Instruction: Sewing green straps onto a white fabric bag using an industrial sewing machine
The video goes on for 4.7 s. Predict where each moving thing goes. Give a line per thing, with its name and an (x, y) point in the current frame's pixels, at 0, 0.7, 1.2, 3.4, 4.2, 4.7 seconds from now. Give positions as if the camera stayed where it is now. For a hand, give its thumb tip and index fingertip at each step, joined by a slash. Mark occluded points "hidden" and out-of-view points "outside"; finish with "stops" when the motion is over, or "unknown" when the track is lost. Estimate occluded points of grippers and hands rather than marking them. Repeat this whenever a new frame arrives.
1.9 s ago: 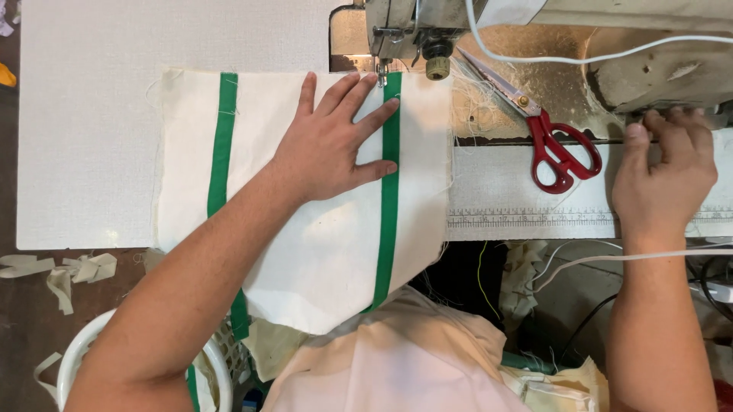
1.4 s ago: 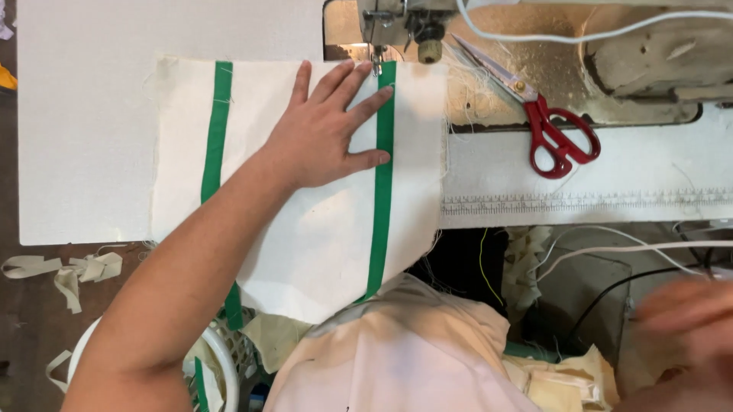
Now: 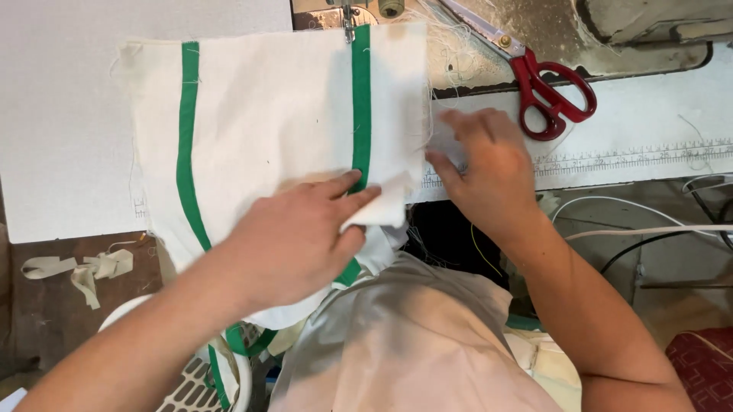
white fabric bag panel with green straps: (277, 169) (288, 171) (295, 174) (322, 165) (318, 170) (314, 168)
left hand: (365, 222)/(380, 185) (359, 167)/(359, 133) (354, 171)/(357, 135) (173, 156)/(148, 163) (159, 151)/(126, 131) (158, 153)/(136, 144)
right hand: (430, 151)/(444, 114) (422, 152)/(422, 146) (364, 190)/(365, 137) (569, 121)/(563, 129) (527, 139)/(527, 134) unknown

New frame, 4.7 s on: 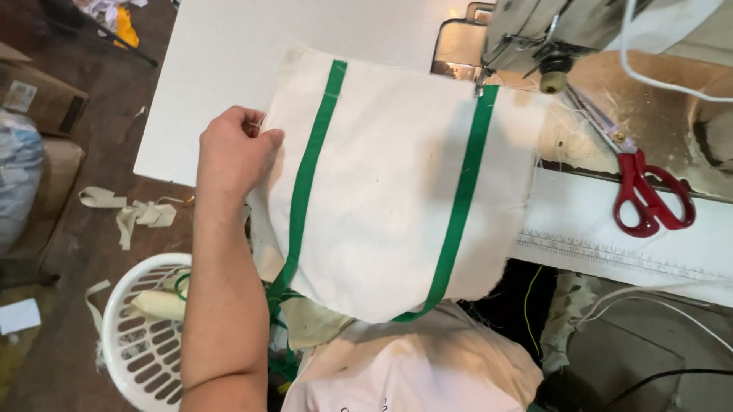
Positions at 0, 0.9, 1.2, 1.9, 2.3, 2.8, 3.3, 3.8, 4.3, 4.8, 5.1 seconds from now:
white fabric bag panel with green straps: (389, 189) (400, 196) (404, 191) (408, 196) (405, 184) (404, 188) (401, 195) (401, 195) (389, 188) (394, 190) (390, 183)
left hand: (278, 136)/(261, 123) (284, 129)/(269, 138) (281, 137)/(264, 151) (278, 145)/(261, 157) (274, 154)/(253, 131) (268, 176)/(254, 161) (275, 156)/(264, 157) (276, 145)/(263, 139) (288, 148)/(260, 104) (481, 201)/(492, 182) (469, 177)/(475, 178)

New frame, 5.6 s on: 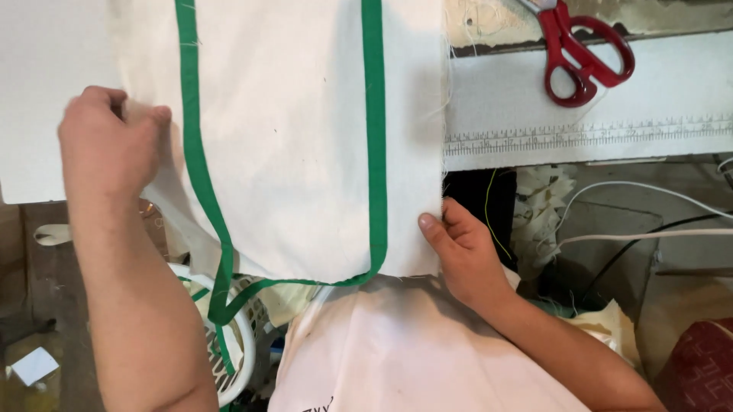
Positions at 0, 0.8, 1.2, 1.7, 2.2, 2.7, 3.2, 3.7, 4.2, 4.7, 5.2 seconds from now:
white fabric bag panel with green straps: (284, 132) (282, 129) (288, 130) (280, 126) (281, 117) (277, 99) (287, 110) (283, 110) stops
left hand: (158, 108)/(121, 100) (145, 112)/(103, 81) (143, 112)/(106, 86) (338, 101)/(349, 86) (356, 125)/(359, 102) (351, 99)/(355, 72) (364, 137)/(359, 96) (365, 120)/(362, 62) (360, 114)/(359, 66) (359, 99)/(349, 109) (348, 99)/(360, 65)
right hand: (426, 217)/(416, 223) (429, 209)/(418, 212) (400, 170)/(409, 148) (360, 157)/(373, 111) (364, 154)/(376, 107) (361, 128)/(372, 72) (438, 217)/(443, 214) (430, 207)/(426, 211) (409, 146)/(415, 125) (370, 124)/(379, 81) (370, 132)/(378, 78)

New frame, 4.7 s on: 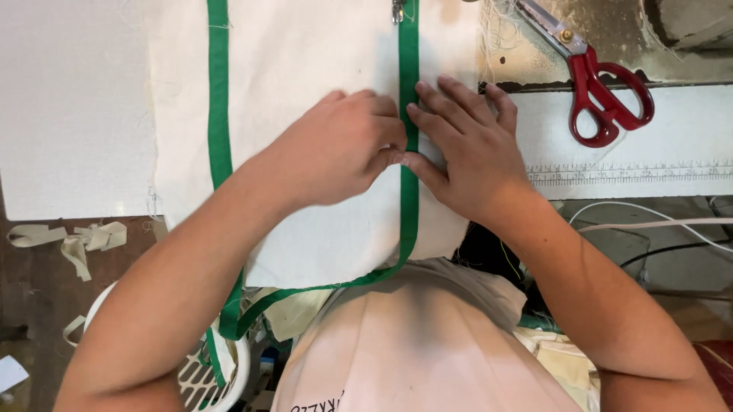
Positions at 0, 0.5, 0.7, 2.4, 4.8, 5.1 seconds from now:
white fabric bag panel with green straps: (315, 128) (313, 129) (312, 122) (304, 105) (301, 48) (301, 49)
left hand: (392, 127)/(379, 136) (380, 126)/(394, 94) (375, 115)/(393, 83) (371, 103)/(383, 73) (417, 35)/outside (417, 35)/outside
right hand: (400, 152)/(411, 110) (400, 160)/(410, 107) (401, 151)/(410, 98) outside/(731, 98) unknown

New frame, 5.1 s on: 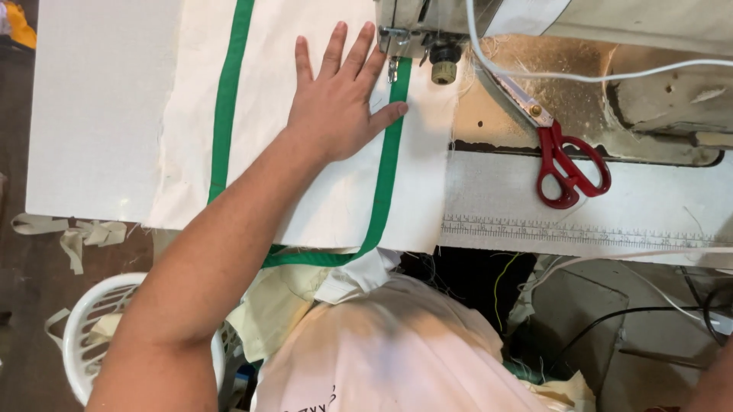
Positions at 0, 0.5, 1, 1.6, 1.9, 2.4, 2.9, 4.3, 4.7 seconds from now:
white fabric bag panel with green straps: (309, 103) (270, 75) (166, 87) (156, 104) (112, 89) (122, 99) (118, 91) (141, 91) (170, 98)
left hand: (408, 104)/(384, 39) (384, 87)/(344, 11) (275, 68)/(258, 29) (293, 132)/(254, 53) (204, 88)/(196, 55) (165, 56)/(172, 33) (206, 66)/(178, 13) (225, 163)/(247, 110) (290, 153)/(289, 81)

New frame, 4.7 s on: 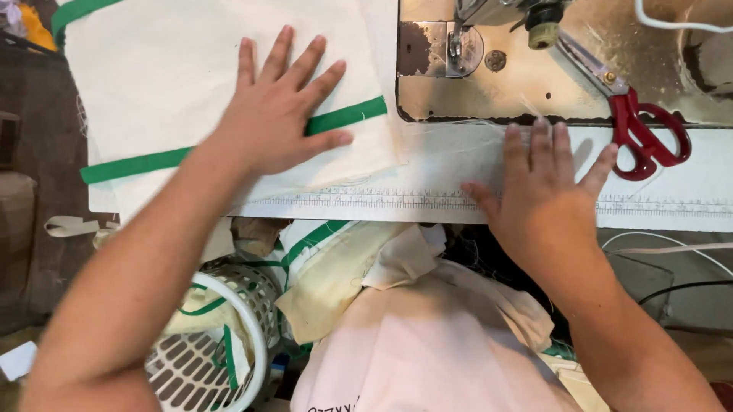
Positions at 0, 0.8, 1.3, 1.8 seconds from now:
white fabric bag panel with green straps: (229, 82) (262, 102) (257, 134) (235, 119)
red-handled scissors: (622, 98) (617, 105) (501, 281) (546, 168)
left hand: (350, 134)/(343, 60) (421, 132)/(409, 59) (407, 171)/(384, 105) (395, 108)/(335, 56)
right hand: (453, 184)/(499, 127) (625, 166)/(640, 148) (508, 307)/(521, 333) (525, 210)/(538, 215)

